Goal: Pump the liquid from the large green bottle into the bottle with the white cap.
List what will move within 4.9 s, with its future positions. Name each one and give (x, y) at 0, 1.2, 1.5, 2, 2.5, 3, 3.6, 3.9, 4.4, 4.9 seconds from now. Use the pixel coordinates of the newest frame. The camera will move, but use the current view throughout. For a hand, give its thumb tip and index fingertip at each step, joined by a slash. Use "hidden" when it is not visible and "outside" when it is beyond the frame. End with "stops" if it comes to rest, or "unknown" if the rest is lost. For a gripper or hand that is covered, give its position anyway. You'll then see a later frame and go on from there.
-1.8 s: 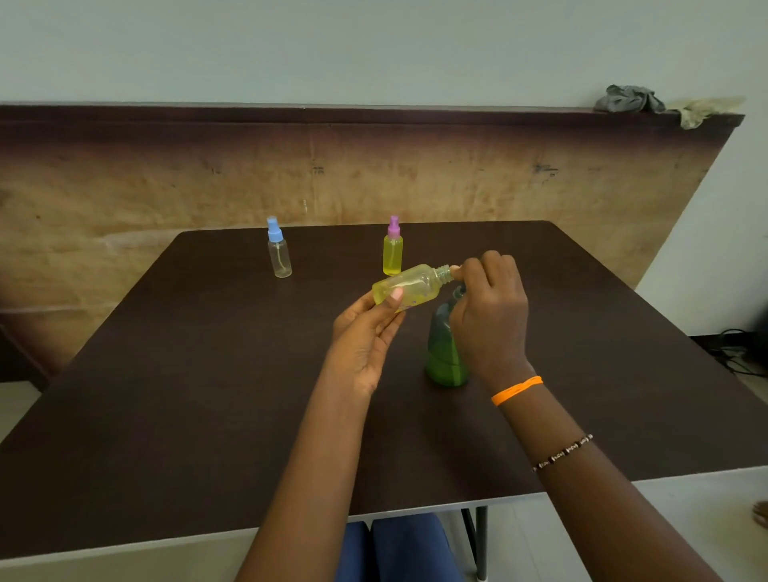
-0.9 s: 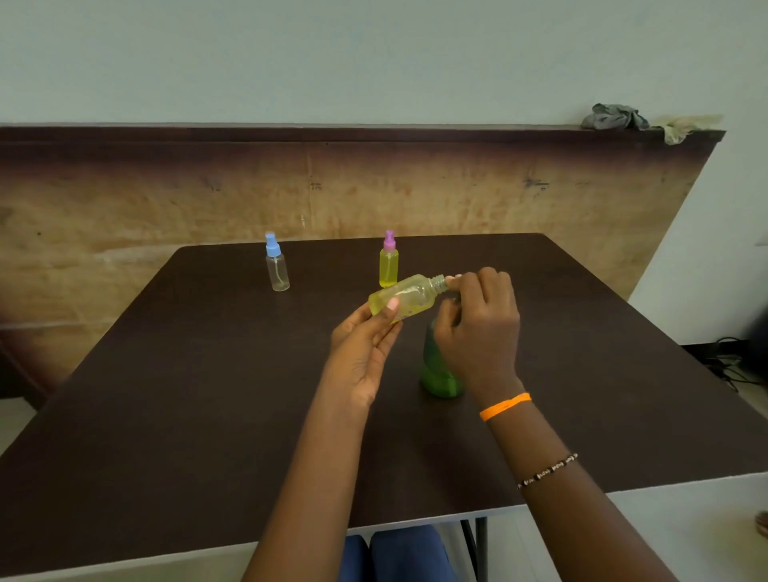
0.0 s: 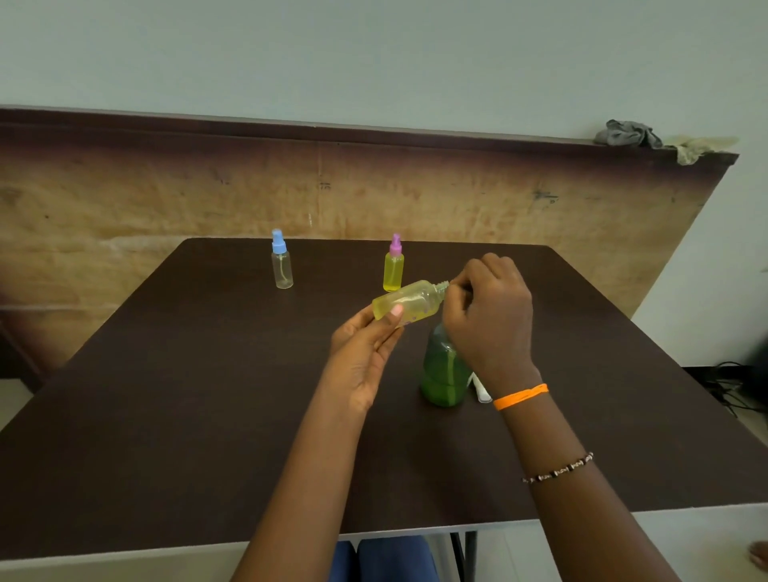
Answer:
right hand: (465, 282)/(464, 294) (461, 307)/(455, 298) (457, 285)/(458, 296) (465, 288)/(459, 295) (458, 294)/(455, 293) (463, 289)/(456, 292) (467, 300)/(455, 295) (470, 295)/(458, 294) (466, 299)/(457, 295) (465, 289)/(457, 297)

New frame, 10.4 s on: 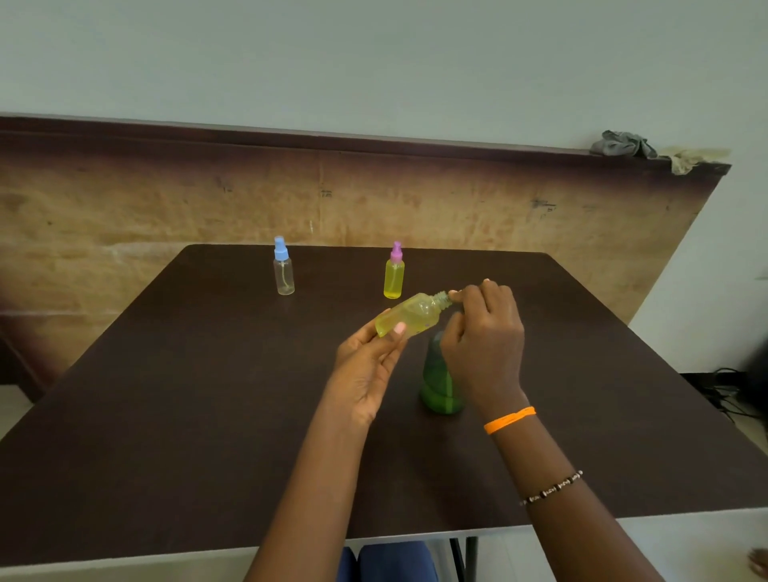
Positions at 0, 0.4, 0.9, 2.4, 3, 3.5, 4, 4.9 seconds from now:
right hand: (470, 307)/(459, 304) (477, 308)/(459, 306) (480, 306)/(461, 305) (479, 310)/(461, 306) (489, 298)/(462, 305) (481, 296)/(461, 309) (480, 297)/(457, 307) (472, 299)/(458, 307)

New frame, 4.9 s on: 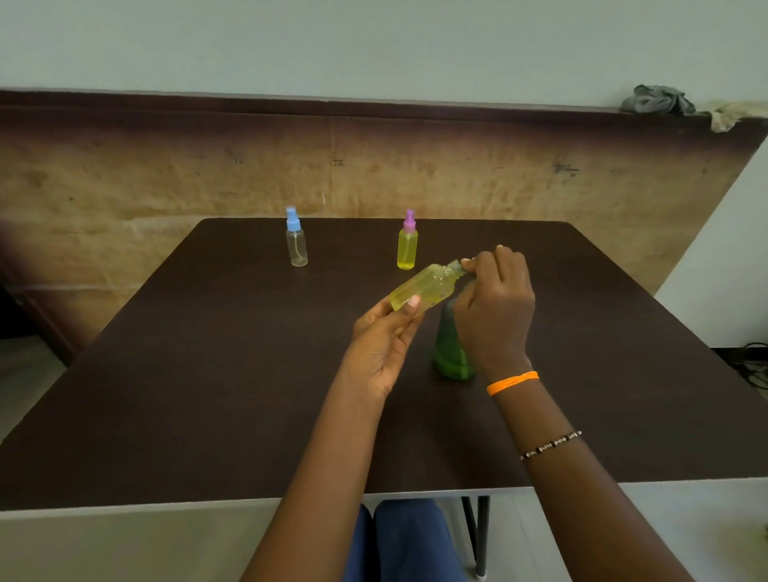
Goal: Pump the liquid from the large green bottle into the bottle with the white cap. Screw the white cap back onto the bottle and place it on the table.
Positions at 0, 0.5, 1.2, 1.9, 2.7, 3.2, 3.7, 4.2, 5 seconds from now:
small yellowish bottle with purple label: (425, 288) (429, 292) (435, 299) (412, 311) (420, 298) (410, 295) (410, 293) (415, 292) (410, 288)
white spray cap with tube: hidden hidden hidden (493, 354) (583, 249) (558, 222) (458, 228) (440, 232) (427, 224)
left hand: (421, 296)/(423, 284) (423, 302)/(426, 291) (429, 309)/(436, 305) (404, 325)/(415, 324) (412, 313)/(424, 308) (402, 308)/(414, 303) (399, 305)/(409, 302) (394, 301)/(412, 299) (401, 302)/(408, 290)
right hand: (488, 263)/(474, 273) (490, 268)/(475, 268) (497, 273)/(475, 262) (491, 352)/(496, 344) (598, 247)/(583, 233) (559, 217)/(548, 207) (453, 246)/(439, 230) (450, 250)/(421, 238) (408, 248)/(426, 240)

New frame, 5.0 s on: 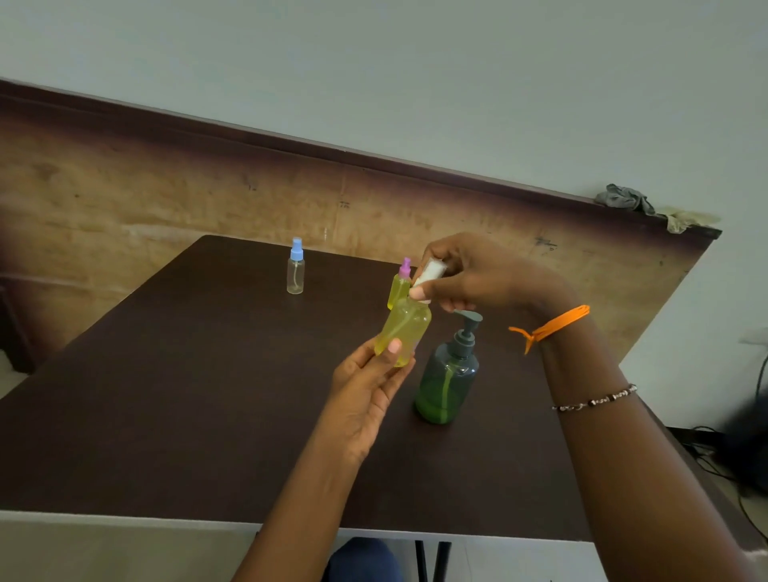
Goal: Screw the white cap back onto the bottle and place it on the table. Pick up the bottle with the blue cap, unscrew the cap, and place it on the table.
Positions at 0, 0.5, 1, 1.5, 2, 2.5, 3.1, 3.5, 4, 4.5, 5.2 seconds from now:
small yellowish bottle with purple label: (404, 330) (398, 318) (394, 315) (393, 307) (390, 313) (385, 314) (370, 331) (354, 312) (349, 291) (340, 286) (343, 287)
white spray cap with tube: (428, 277) (412, 259) (414, 250) (417, 246) (422, 261) (412, 260) (395, 280) (374, 269) (354, 265) (345, 259) (346, 261)
small clear bottle: (295, 276) (295, 276) (295, 276) (295, 276) (295, 276) (295, 276) (295, 276) (295, 276) (295, 276) (295, 276) (293, 300)
blue spray cap with tube: (296, 248) (296, 248) (296, 248) (296, 248) (296, 248) (296, 248) (296, 248) (296, 248) (296, 248) (296, 248) (314, 267)
left hand: (396, 341)/(402, 332) (387, 327)/(403, 320) (368, 304)/(417, 325) (370, 295)/(405, 310) (380, 308)/(393, 313) (363, 308)/(392, 316) (344, 321)/(372, 334) (326, 299)/(365, 315) (306, 291)/(304, 287) (292, 286)/(298, 282) (286, 308)/(288, 277)
right hand: (409, 295)/(425, 291) (400, 269)/(398, 280) (400, 256)/(381, 262) (404, 248)/(392, 261) (399, 258)/(401, 283) (392, 264)/(386, 285) (380, 280)/(370, 297) (339, 308)/(346, 292) (338, 295)/(350, 275) (339, 280)/(344, 274) (276, 281)/(297, 277)

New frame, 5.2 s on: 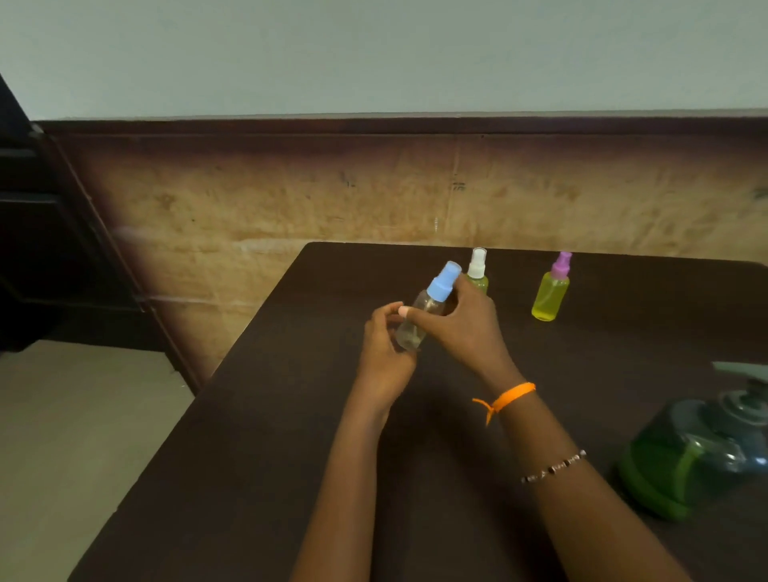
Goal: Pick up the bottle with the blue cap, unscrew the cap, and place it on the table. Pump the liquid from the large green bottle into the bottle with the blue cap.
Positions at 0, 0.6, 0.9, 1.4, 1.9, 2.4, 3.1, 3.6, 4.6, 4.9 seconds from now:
small clear bottle: (419, 322) (558, 454) (565, 434) (595, 444) (590, 417) (609, 431) (609, 434) (601, 433) (628, 406) (640, 405)
blue spray cap with tube: (444, 281) (604, 399) (614, 381) (645, 376) (641, 345) outside (708, 452) (715, 462) hidden hidden
left hand: (417, 341)/(416, 301) (658, 546)/(640, 513) (670, 517)/(605, 450) (734, 552)/(625, 452) (663, 451)/(638, 453) (639, 457)/(674, 459) (653, 470)/(658, 444) (637, 471)/(645, 443) (671, 439)/(661, 405) (700, 448)/(670, 402)
right hand: (402, 309)/(427, 300) (571, 410)/(607, 458) (626, 420)/(619, 377) (627, 422)/(647, 361) (675, 394)/(671, 333) outside (694, 454)/(711, 446) (719, 449)/(725, 471) outside/(749, 360) outside/(748, 363)

